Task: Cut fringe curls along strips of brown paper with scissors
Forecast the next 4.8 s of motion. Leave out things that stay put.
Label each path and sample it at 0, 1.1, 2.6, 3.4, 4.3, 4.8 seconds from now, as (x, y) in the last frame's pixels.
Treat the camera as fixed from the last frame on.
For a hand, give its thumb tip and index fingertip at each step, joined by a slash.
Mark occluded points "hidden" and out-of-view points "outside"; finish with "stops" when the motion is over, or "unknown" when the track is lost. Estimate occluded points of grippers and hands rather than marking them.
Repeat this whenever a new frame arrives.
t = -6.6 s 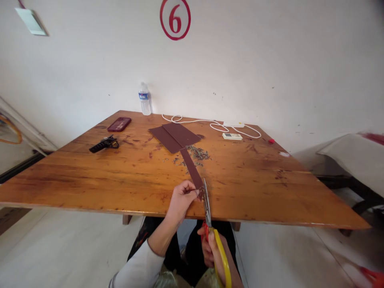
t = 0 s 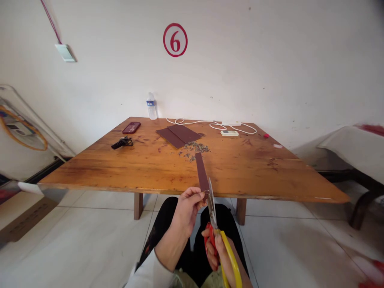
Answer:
scissors with yellow and red handles: (215, 227) (207, 198) stops
narrow brown paper strip: (202, 174) (196, 161) stops
left hand: (208, 196)/(200, 196) (201, 176)/(193, 175) (201, 177)/(195, 177) stops
right hand: (215, 232)/(201, 238) (202, 197)/(199, 206) (205, 199)/(200, 207) (206, 199)/(199, 206) (204, 198)/(199, 205) (203, 198)/(199, 205)

